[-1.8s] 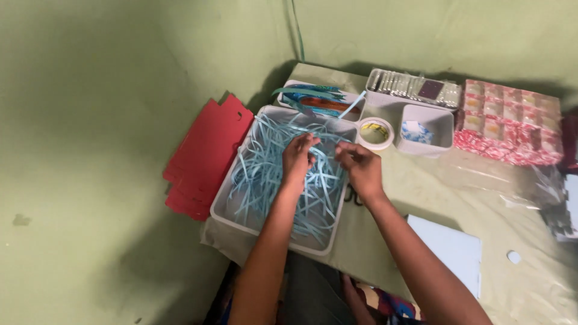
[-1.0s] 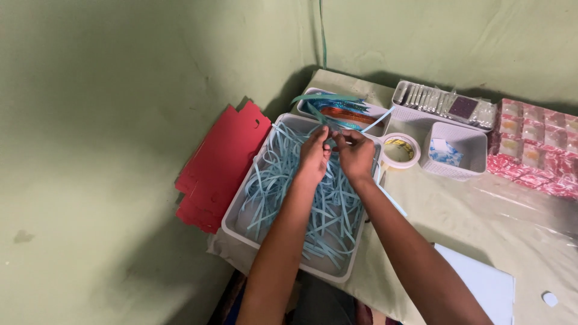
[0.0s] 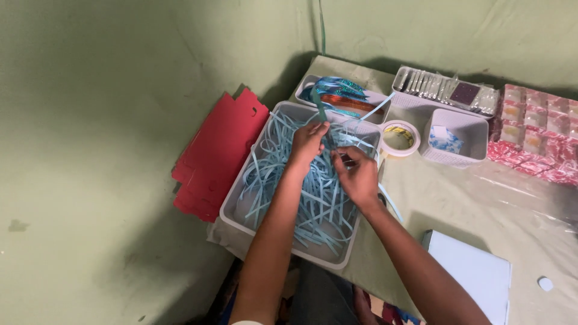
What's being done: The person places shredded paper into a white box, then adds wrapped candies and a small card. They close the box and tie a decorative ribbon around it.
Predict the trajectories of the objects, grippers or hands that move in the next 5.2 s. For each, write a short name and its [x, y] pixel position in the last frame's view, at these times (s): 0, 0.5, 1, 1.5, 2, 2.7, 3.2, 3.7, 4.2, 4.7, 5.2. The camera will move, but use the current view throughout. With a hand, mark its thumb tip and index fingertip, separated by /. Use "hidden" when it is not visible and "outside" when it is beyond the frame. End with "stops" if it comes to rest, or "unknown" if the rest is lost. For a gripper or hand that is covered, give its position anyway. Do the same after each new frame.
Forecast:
shiny teal pull-bow ribbon: [326, 131] [316, 127] [346, 191] [399, 269] outside outside [500, 311] outside [488, 317] [485, 305] [487, 304]
left hand: [327, 123]/[324, 126] [313, 129]/[316, 128] [337, 212]/[338, 212] [357, 273]/[358, 268] outside [450, 311]/[444, 317] [479, 281]/[475, 286] [487, 305]/[483, 289] [491, 315]/[495, 305] outside outside
right hand: [334, 153]/[335, 150] [334, 156]/[330, 159] [343, 182]/[340, 181] [403, 260]/[399, 261] outside outside outside outside outside outside outside

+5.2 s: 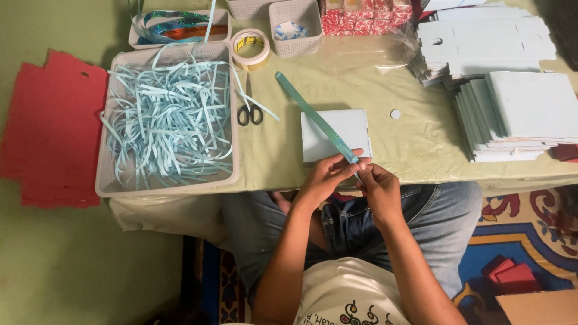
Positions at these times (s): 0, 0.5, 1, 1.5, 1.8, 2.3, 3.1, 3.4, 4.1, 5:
shiny teal pull-bow ribbon: [327, 129] [316, 131] [326, 132] [331, 133] [332, 128] [330, 126] [331, 125] [339, 125] [345, 127] [337, 135]
left hand: [365, 167]/[366, 151] [355, 162]/[355, 150] [354, 160]/[357, 158] [360, 164]/[362, 153] [348, 149]/[356, 149] [345, 150]/[352, 151] [350, 153]/[357, 153] [351, 151]/[357, 152] [360, 147]/[361, 151] [352, 156]/[354, 158]
right hand: [360, 163]/[355, 179] [362, 165]/[363, 171] [368, 174]/[355, 161] [357, 178]/[354, 167] [357, 176]/[347, 172] [348, 175]/[344, 169] [352, 170]/[344, 171] [349, 170]/[342, 171] [349, 169]/[344, 170] [352, 169]/[343, 177]

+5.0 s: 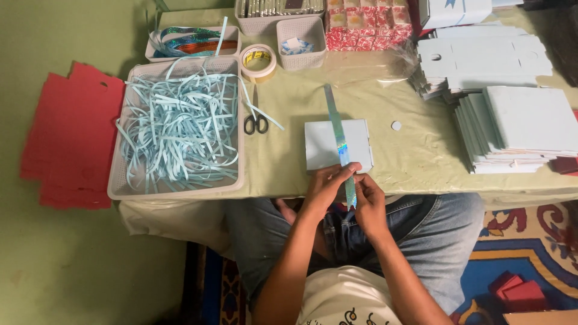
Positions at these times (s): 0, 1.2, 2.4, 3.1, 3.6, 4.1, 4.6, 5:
shiny teal pull-bow ribbon: [341, 144] [347, 147] [361, 156] [352, 146] [355, 148] [353, 150] [349, 150] [354, 150]
left hand: [355, 165]/[357, 167] [350, 174]/[355, 169] [356, 178]/[355, 175] [357, 159]/[356, 161] [357, 166]/[356, 168] [358, 166]/[355, 169] [351, 170]/[359, 152] [356, 170]/[363, 149]
right hand: [356, 178]/[346, 186] [360, 180]/[354, 185] [357, 181]/[350, 187] [357, 175]/[348, 182] [359, 180]/[348, 182] [348, 192]/[339, 194] [326, 205]/[323, 209] [327, 208]/[328, 216]

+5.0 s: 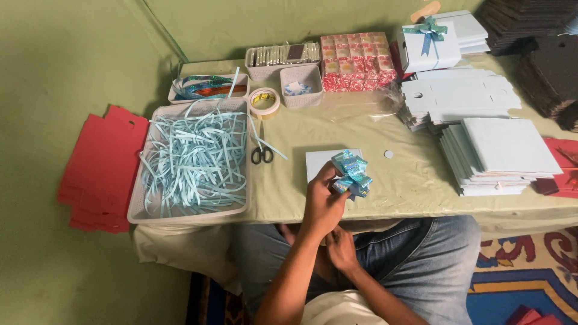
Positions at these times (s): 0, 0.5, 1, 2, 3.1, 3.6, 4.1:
shiny teal pull-bow ribbon: [350, 174] [351, 159] [357, 152] [361, 164] [331, 139] [334, 143] [338, 145]
left hand: [351, 189]/[355, 169] [352, 166]/[356, 155] [354, 164]/[354, 158] [363, 176]/[366, 168] [334, 149]/[335, 147] [336, 156]/[336, 151] [346, 162]/[341, 152]
right hand: [329, 231]/[330, 240] [318, 229]/[322, 234] [347, 178]/[333, 177] [342, 193]/[332, 197] [361, 177]/[355, 177] stops

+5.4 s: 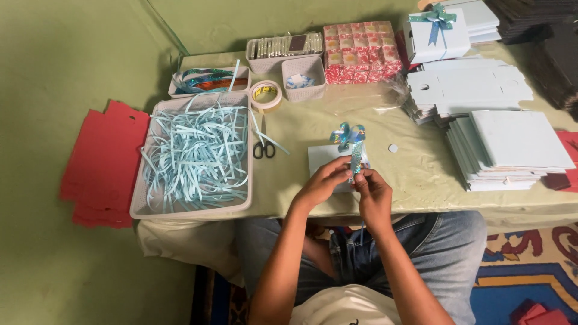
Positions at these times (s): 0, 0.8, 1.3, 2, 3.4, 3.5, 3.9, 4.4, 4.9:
shiny teal pull-bow ribbon: [350, 140] [361, 166] [362, 202] [396, 173] [358, 168] [357, 168] [346, 167] [352, 161] [366, 128]
left hand: [350, 172]/[354, 157] [357, 177]/[361, 173] [346, 175]/[361, 162] [354, 176]/[356, 174] [334, 163]/[333, 162] [323, 157]/[322, 156] [316, 152]/[312, 151] [326, 143]/[323, 148] [330, 126]/[329, 122]
right hand: [357, 174]/[353, 177] [352, 178]/[359, 176] [365, 170]/[358, 177] [368, 165]/[364, 167] [378, 166]/[375, 171] [384, 166]/[381, 171] [386, 170]/[385, 176] [392, 161]/[390, 163] [378, 160]/[372, 161]

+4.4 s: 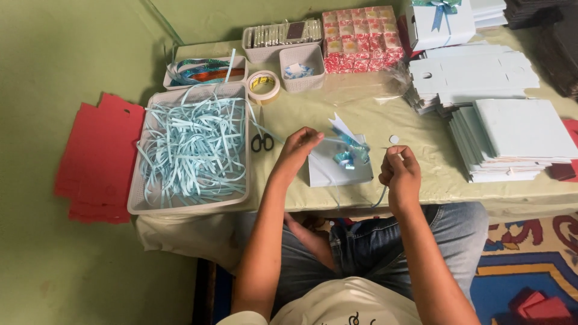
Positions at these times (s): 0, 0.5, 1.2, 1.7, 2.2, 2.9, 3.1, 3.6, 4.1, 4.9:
shiny teal pull-bow ribbon: [350, 153] [366, 119] [342, 155] [343, 155] [342, 156] [334, 168] [339, 166] [349, 169] [347, 176] [349, 181]
left hand: [324, 134]/[321, 139] [328, 117]/[327, 113] [328, 131]/[322, 130] [326, 123]/[324, 126] [317, 119]/[316, 123] [326, 124]/[325, 127] [336, 124]/[333, 128] [349, 131]/[345, 134] [350, 152]/[354, 142] [347, 158]/[353, 151]
right hand: [391, 152]/[390, 155] [378, 151]/[371, 153] [358, 195]/[351, 197] [361, 197]/[356, 200] [363, 199]/[358, 203] [353, 187]/[359, 173] [346, 181]/[347, 170] [354, 173]/[354, 180] [351, 177]/[354, 183] [354, 170]/[353, 171]

